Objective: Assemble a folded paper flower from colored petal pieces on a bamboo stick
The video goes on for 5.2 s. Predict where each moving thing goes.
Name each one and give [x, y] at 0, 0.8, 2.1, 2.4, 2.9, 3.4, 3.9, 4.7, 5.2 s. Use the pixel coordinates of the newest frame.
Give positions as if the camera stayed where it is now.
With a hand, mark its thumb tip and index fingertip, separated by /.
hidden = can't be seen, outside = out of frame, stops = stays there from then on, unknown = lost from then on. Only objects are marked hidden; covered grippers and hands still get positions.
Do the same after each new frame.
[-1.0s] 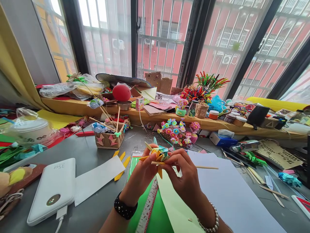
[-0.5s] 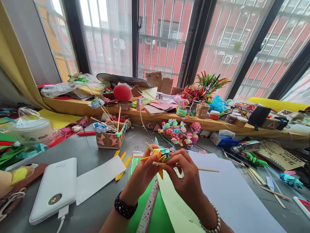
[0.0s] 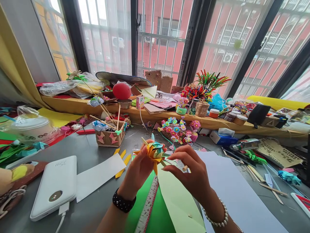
yellow, green and blue folded paper flower: [155, 152] [160, 158] [167, 153] [167, 154] [165, 158] [166, 158] [165, 157] [164, 154] [162, 160]
bamboo stick: [178, 166] [181, 171] [185, 159] [184, 159] [183, 158] [185, 158] [183, 158] [184, 168] [196, 157]
left hand: [147, 146]/[153, 142] [158, 156]/[157, 148] [155, 154]/[155, 136] [164, 167]/[163, 144] [164, 170]/[165, 146] [166, 167]/[166, 149] [164, 167]/[164, 149] [163, 158]/[162, 152] [158, 161]/[167, 164]
right hand: [165, 166]/[169, 160] [170, 160]/[168, 164] [167, 165]/[170, 147] [167, 164]/[170, 148] [167, 170]/[165, 148] [168, 164]/[165, 151] [167, 162]/[165, 152] [169, 167]/[166, 162] [176, 157]/[173, 150]

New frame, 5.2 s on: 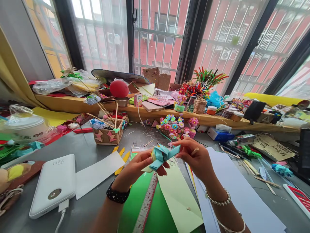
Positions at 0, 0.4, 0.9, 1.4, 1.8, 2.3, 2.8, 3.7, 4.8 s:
yellow, green and blue folded paper flower: [160, 156] [164, 145] [167, 156] [168, 156] [168, 157] [168, 157] [166, 165] [165, 172] [166, 174]
bamboo stick: [194, 152] [190, 148] [185, 150] [186, 152] [187, 162] [186, 165] [180, 160] [180, 154] [183, 154]
left hand: [156, 157]/[165, 160] [147, 140]/[152, 136] [173, 163]/[170, 148] [167, 157]/[169, 152] [166, 158]/[170, 151] [166, 158]/[166, 151] [165, 157]/[164, 156] [167, 159]/[164, 158] [167, 161]/[163, 160]
right hand: [174, 153]/[172, 146] [174, 148]/[176, 147] [173, 147]/[173, 151] [169, 154]/[167, 149] [171, 154]/[168, 149] [172, 154]/[168, 149] [168, 154]/[167, 152] [166, 157]/[172, 160] [167, 159]/[170, 160]

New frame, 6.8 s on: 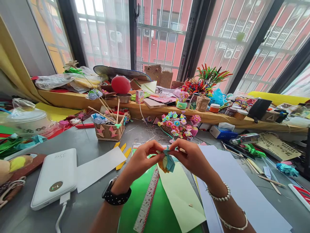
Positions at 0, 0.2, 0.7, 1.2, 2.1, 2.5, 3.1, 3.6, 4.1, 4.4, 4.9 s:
yellow, green and blue folded paper flower: [167, 162] [167, 162] [165, 163] [164, 162] [164, 163] [165, 157] [166, 148] [166, 152] [166, 147] stops
bamboo stick: [181, 150] [181, 151] [178, 157] [178, 157] [178, 152] [178, 157] [192, 149] [180, 147] [181, 150] [183, 146] [181, 148]
left hand: [166, 154]/[164, 153] [165, 154]/[164, 152] [162, 155]/[163, 154] [161, 155]/[161, 155] [160, 155]/[162, 156] [160, 152]/[162, 152] [166, 157]/[161, 132] [171, 161]/[167, 146] [171, 155]/[166, 141] [169, 152]/[167, 142] [169, 149]/[168, 142]
right hand: [171, 151]/[171, 153] [171, 152]/[171, 154] [171, 153]/[168, 157] [173, 153]/[168, 157] [168, 155]/[166, 155] [170, 152]/[168, 155] [176, 144]/[176, 144] [175, 150]/[169, 146] [178, 148]/[172, 146] [175, 148]/[169, 144] [176, 148]/[169, 145]

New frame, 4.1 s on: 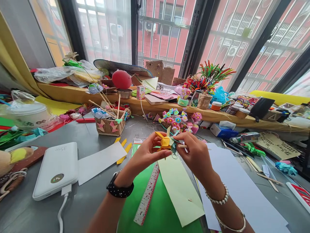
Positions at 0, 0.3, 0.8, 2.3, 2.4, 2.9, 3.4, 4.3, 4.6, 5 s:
bamboo stick: [183, 146] [185, 142] [182, 144] [193, 141] [193, 141] [191, 145] [195, 142] [188, 143] stops
left hand: [172, 151]/[168, 137] [170, 147]/[168, 138] [171, 145]/[170, 138] [167, 139]/[170, 136] [168, 140]/[170, 136] [164, 137]/[167, 131] [160, 135]/[169, 138] [169, 153]/[168, 132] stops
right hand: [179, 144]/[174, 142] [177, 144]/[170, 140] [177, 144]/[170, 141] [176, 140]/[175, 136] [177, 140]/[175, 135] [179, 142]/[170, 136] [176, 143]/[172, 138] [178, 144]/[178, 145] [177, 144]/[177, 147] [177, 146]/[176, 148]

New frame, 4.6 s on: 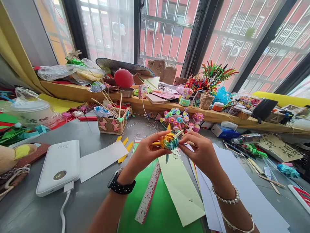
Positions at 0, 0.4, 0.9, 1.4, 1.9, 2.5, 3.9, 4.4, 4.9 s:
yellow, green and blue folded paper flower: [170, 142] [169, 141] [169, 142] [169, 140] [171, 139] [171, 134] [171, 134] [170, 136] [169, 138]
bamboo stick: [190, 143] [189, 144] [188, 143] [199, 142] [191, 145] [195, 148] [193, 147] [193, 153] [194, 155]
left hand: [172, 153]/[171, 132] [172, 153]/[171, 132] [172, 153]/[171, 131] [168, 150]/[167, 131] [166, 143]/[163, 131] [173, 145]/[174, 149] [171, 148]/[156, 117] [168, 146]/[155, 118] [169, 151]/[165, 131]
right hand: [179, 144]/[179, 147] [179, 146]/[178, 147] [177, 145]/[179, 148] [178, 145]/[179, 140] [176, 147]/[179, 147] [176, 143]/[176, 143] [176, 143]/[175, 145] [178, 144]/[175, 147] [177, 146]/[173, 150]

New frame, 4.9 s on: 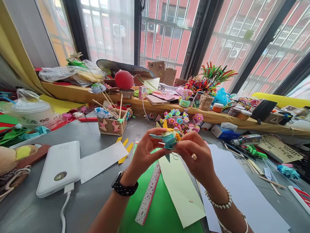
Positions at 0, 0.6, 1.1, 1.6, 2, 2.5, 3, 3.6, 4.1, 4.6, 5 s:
bamboo stick: [194, 156] [194, 154] [192, 134] [198, 147] [197, 148] [196, 149] [199, 150] [197, 147] [195, 147] [197, 150] [197, 152]
left hand: [170, 151]/[165, 132] [169, 148]/[162, 138] [164, 141]/[157, 131] [169, 143]/[165, 129] [172, 145]/[168, 131] [173, 144]/[169, 131] [167, 138]/[165, 131] [167, 143]/[163, 133] [168, 144]/[170, 145] stops
right hand: [177, 147]/[173, 150] [177, 147]/[175, 147] [196, 136]/[184, 131] [182, 143]/[178, 142] [179, 146]/[179, 146] [179, 146]/[174, 143] [177, 143]/[172, 142] [178, 141]/[173, 139] [175, 145]/[169, 144] [175, 144]/[172, 145] [173, 145]/[176, 147]

